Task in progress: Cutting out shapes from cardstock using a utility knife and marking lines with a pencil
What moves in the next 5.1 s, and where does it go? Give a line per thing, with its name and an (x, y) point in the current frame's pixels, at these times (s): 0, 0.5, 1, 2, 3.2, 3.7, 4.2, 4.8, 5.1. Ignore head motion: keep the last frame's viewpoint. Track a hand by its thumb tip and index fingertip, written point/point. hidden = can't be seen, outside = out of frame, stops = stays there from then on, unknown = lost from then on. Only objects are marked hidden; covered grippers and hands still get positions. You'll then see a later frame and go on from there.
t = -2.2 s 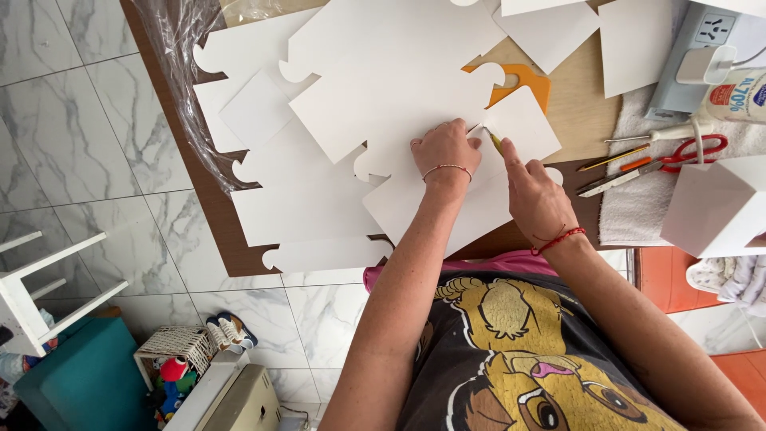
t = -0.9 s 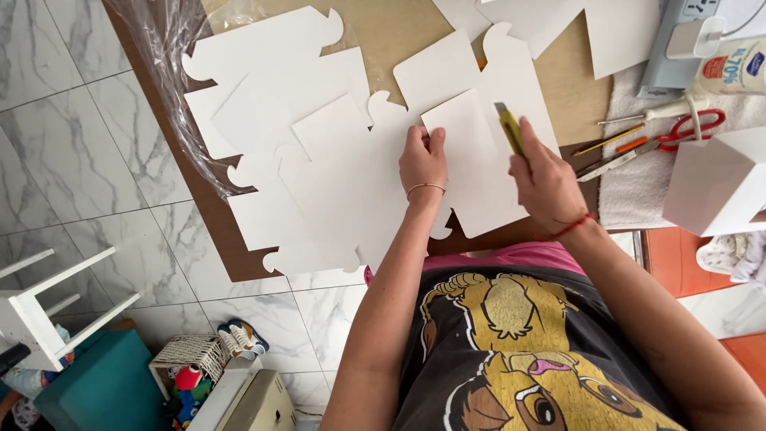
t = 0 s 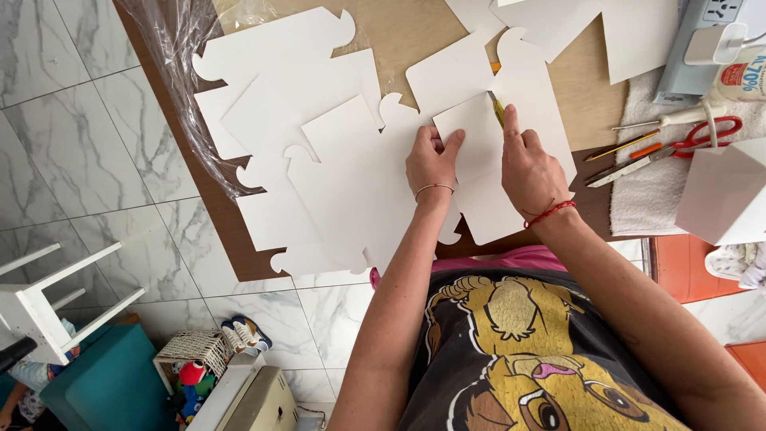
yellow utility knife: (500, 115) (503, 120) (530, 110) (536, 121) (540, 128) (481, 190) (478, 185) (498, 182) (521, 178)
white cardstock rectangular cutout: (470, 132) (472, 142) (474, 140) (486, 176) (478, 144) stops
left hand: (458, 134)/(443, 141) (461, 136)/(447, 141) (463, 137)/(446, 142) (496, 191)/(475, 175) (474, 165)/(456, 156) (468, 162)/(455, 155) (467, 162)/(457, 156) (465, 162)/(454, 156) (471, 159)/(426, 162)
right hand: (510, 149)/(507, 108) (514, 161)/(511, 119) (533, 132)/(534, 115) (534, 140)/(537, 124) (537, 147)/(540, 130) (512, 194)/(489, 184) (508, 188)/(483, 181) (536, 184)/(506, 179) (562, 195)/(527, 172)

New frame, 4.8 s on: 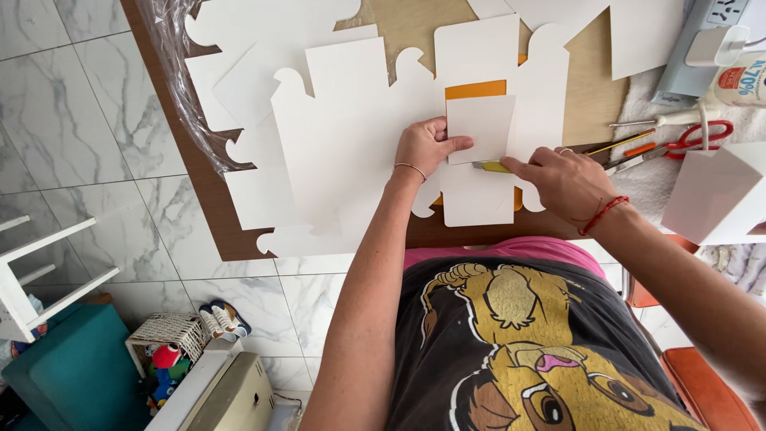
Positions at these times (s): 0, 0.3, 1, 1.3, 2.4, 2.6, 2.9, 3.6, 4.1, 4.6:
yellow utility knife: (499, 168) (522, 166) (533, 167) (536, 168) (515, 121) (515, 119) (518, 120) (493, 168) (486, 167) (484, 162)
left hand: (466, 146)/(456, 140) (474, 143)/(429, 142) (479, 143)/(435, 144) (480, 142)/(436, 143) (489, 169)/(443, 116) (488, 169)/(442, 115) (490, 170)/(442, 116) (455, 142)/(447, 140) stops
right hand: (537, 171)/(508, 165) (562, 185)/(529, 160) (576, 180)/(540, 161) (577, 181)/(541, 161) (504, 141)/(520, 140) (504, 141)/(520, 140) (503, 139)/(519, 139) (512, 177)/(498, 160) (510, 176)/(491, 162) (507, 169)/(490, 161)

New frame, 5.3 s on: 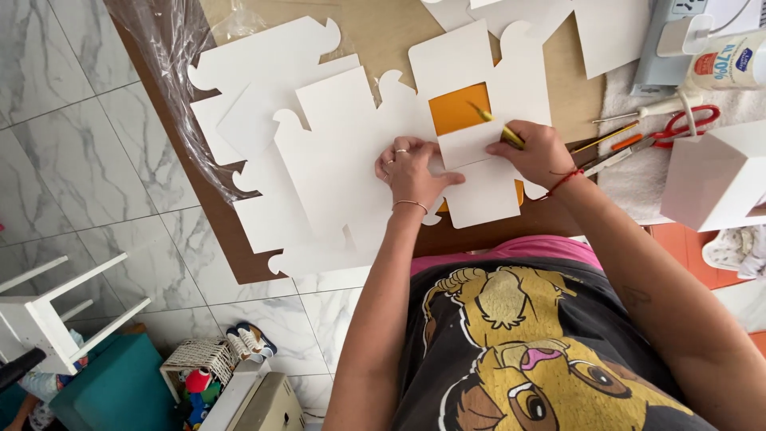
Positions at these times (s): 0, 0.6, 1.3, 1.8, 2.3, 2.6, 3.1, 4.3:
yellow utility knife: (503, 129) (522, 119) (577, 100) (670, 48) (545, 80) (483, 96) (491, 10) (321, 74)
white cardstock box blank with window: (407, 145) (407, 145) (415, 152) (462, 113) outside outside stops
white cardstock rectangular cutout: (468, 145) (484, 121) (611, 47) stops
small white rectangular card template: (249, 121) (249, 121) (249, 121) (249, 121) (249, 121) (249, 121) (250, 118) (276, 111)
white cardstock box blank with hooked tabs: (270, 153) (270, 153) (270, 153) (270, 153) (270, 153) (270, 153) (270, 153) (250, 161)
left hand: (462, 176)/(438, 153) (464, 184)/(442, 158) (327, 179)/(304, 178) (318, 189)/(315, 188) (325, 194)/(317, 192) (276, 180)/(269, 177) (261, 137)/(226, 127) (265, 144)/(243, 125)
right hand: (491, 149)/(505, 146) (499, 133)/(512, 137) (566, 117)/(580, 115) (628, 60)/(651, 68) outside (478, 111)/(474, 105) (463, 39)/(461, 42) (313, 101)/(322, 95)

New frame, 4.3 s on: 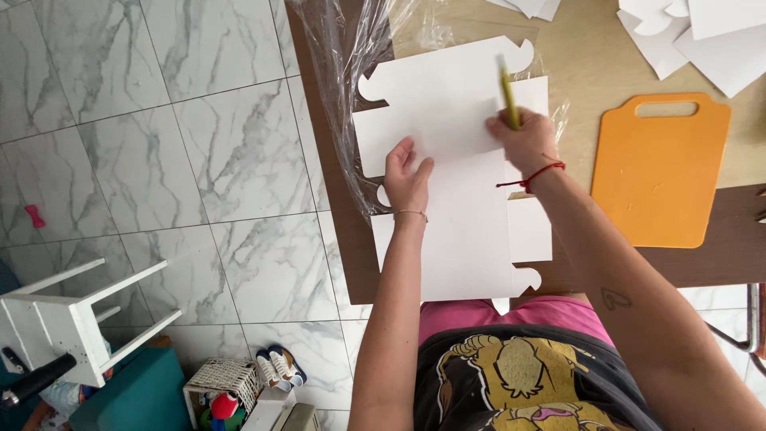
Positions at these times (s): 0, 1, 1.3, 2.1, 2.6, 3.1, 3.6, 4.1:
yellow utility knife: (509, 96) (654, 152) outside outside outside outside outside outside
small white rectangular card template: (455, 129) (550, 160) (652, 224) (747, 190) (662, 173) (668, 174) stops
white cardstock box blank with hooked tabs: (452, 177) (489, 179) (589, 189) (685, 214) (679, 215) stops
left hand: (430, 162)/(407, 141) (409, 182)/(396, 178) (443, 205)/(435, 205) (587, 194)/(569, 176) (577, 187)/(582, 157) (674, 227)/(699, 199) (676, 238)/(688, 196) (664, 243)/(690, 196)
right hand: (494, 122)/(500, 118) (584, 161)/(599, 169) (686, 217)/(701, 233) outside (702, 171)/(714, 173) (700, 172)/(712, 173) (749, 181)/(759, 179) outside

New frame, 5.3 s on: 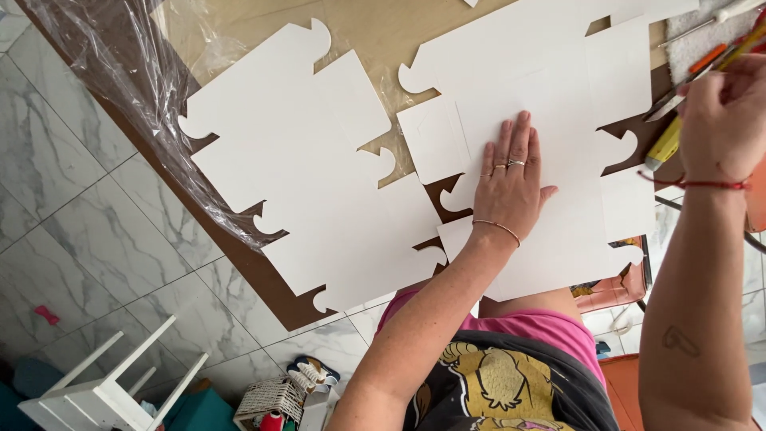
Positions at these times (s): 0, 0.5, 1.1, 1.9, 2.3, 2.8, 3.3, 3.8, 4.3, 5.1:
yellow and black pencil: (735, 51) (669, 45) (615, 104) (605, 109) (600, 110) (603, 112) (604, 109) (574, 80) (490, 91) (551, 69)
left hand: (552, 187)/(533, 129) (549, 189)/(532, 128) (551, 187)/(532, 129) (548, 188)/(532, 129) (546, 188)/(532, 130) (546, 186)/(533, 130) (544, 185)/(533, 130) (549, 185)/(534, 130) (544, 180)/(532, 147) (546, 186)/(532, 130)
right hand: (714, 76)/(710, 68) (628, 77)/(632, 69) (607, 88)/(597, 85) (593, 91)/(580, 94) (591, 91)/(580, 93) (596, 90)/(580, 95) (599, 87)/(581, 92) (556, 79)/(561, 73) (476, 94)/(475, 96) (535, 70)/(537, 71)

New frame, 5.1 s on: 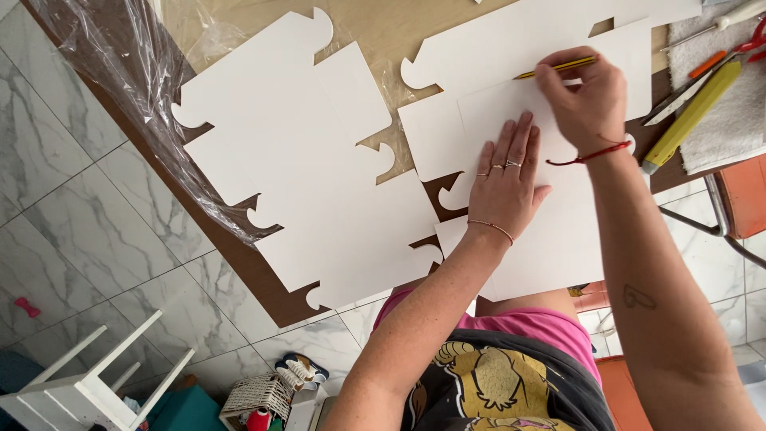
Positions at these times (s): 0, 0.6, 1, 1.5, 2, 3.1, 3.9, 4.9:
yellow utility knife: (692, 117) (692, 117) (692, 117) (692, 117) (692, 117) (692, 117) (692, 117) (722, 127)
yellow and black pencil: (557, 67) (588, 80) (585, 113) (563, 152) (506, 158) (475, 121) (512, 52) (694, 42)
small white rectangular card template: (507, 111) (507, 111) (507, 111) (507, 111) (507, 111) (507, 111) (508, 109) (319, 104)
left hand: (546, 185)/(534, 128) (524, 163)/(534, 127) (520, 161)/(532, 127) (495, 131)/(520, 120) (493, 138)/(521, 120) (509, 166)/(520, 137) (510, 149)/(519, 136) (331, 146)/(318, 123)
right hand: (541, 67)/(542, 69) (574, 79)/(575, 73) (574, 111)/(574, 104) (550, 145)/(550, 145) (490, 153)/(493, 152) (471, 133)/(472, 131) (500, 61)/(500, 60) (709, 141)/(718, 133)

